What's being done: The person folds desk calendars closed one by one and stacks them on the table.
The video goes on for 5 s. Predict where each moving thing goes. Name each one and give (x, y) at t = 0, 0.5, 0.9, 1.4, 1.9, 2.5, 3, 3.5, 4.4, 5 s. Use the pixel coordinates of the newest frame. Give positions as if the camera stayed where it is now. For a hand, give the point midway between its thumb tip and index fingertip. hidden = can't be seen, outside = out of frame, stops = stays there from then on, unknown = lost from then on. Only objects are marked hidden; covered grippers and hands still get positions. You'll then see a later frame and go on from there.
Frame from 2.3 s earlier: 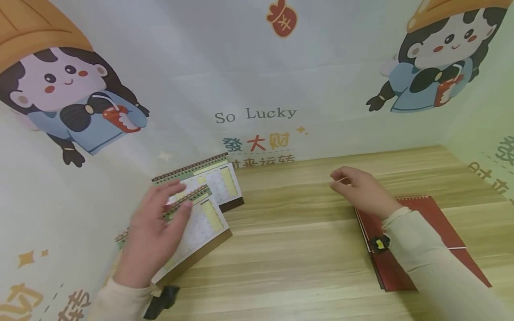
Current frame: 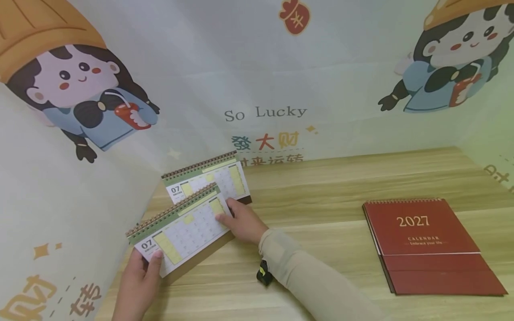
left hand: (159, 238) (157, 238) (157, 239) (158, 236) (157, 234) (158, 229) (159, 224) stops

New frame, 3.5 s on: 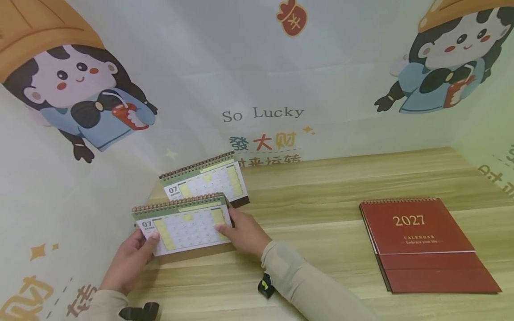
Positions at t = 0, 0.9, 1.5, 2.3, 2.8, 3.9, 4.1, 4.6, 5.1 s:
right hand: (215, 217) (215, 219) (215, 219) (214, 218) (213, 220) (212, 226) (212, 226) (211, 228) (213, 231)

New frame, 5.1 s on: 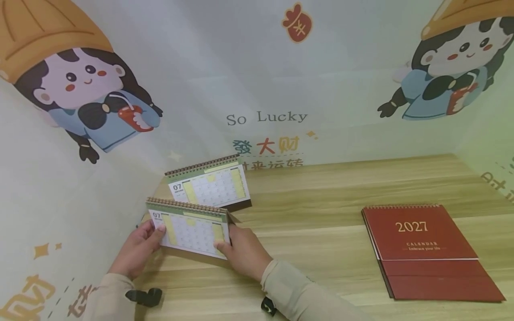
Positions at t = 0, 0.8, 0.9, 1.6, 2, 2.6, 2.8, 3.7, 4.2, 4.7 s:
right hand: (215, 233) (213, 234) (213, 235) (214, 236) (227, 237) (227, 221) (225, 221) (206, 206) stops

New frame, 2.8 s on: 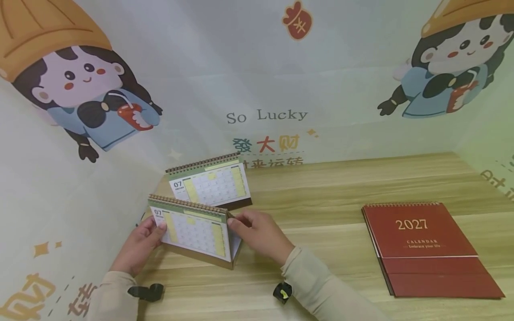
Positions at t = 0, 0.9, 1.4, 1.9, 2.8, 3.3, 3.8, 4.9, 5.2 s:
left hand: (166, 213) (167, 213) (167, 213) (168, 213) (167, 214) (168, 215) (168, 214) (132, 184) (138, 186)
right hand: (225, 219) (207, 205) (204, 207) stops

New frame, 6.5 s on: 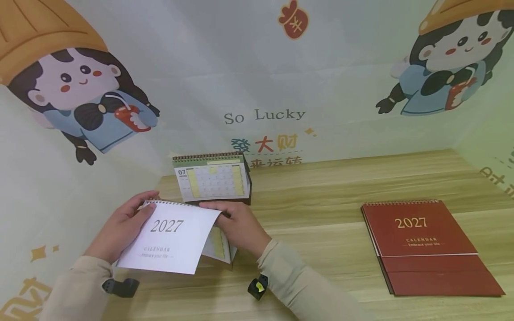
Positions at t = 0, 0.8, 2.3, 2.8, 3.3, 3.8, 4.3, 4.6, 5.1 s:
white desk calendar with tan base: (183, 233) (189, 232) (190, 233) (190, 232) (191, 233) (186, 228) (188, 220) (195, 216) (221, 202)
left hand: (157, 194) (161, 196) (163, 203) (164, 205) (165, 204) (161, 200) (158, 196) (163, 193) (183, 190)
right hand: (201, 207) (203, 209) (210, 226) (211, 225) (210, 224) (207, 219) (207, 211) (216, 202) (245, 184)

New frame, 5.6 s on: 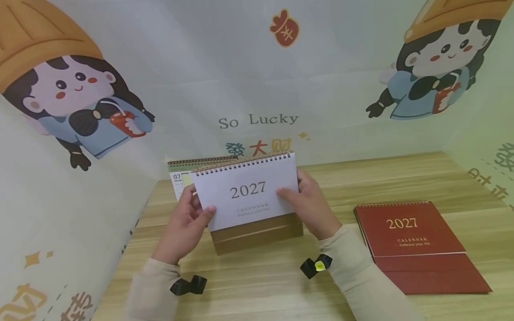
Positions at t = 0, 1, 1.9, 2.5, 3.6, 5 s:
white desk calendar with tan base: (250, 201) (288, 226) (291, 241) (293, 246) stops
left hand: (209, 192) (244, 204) (251, 219) (254, 225) (278, 216) (278, 219)
right hand: (271, 178) (303, 200) (306, 214) (308, 220) (283, 209) (283, 211)

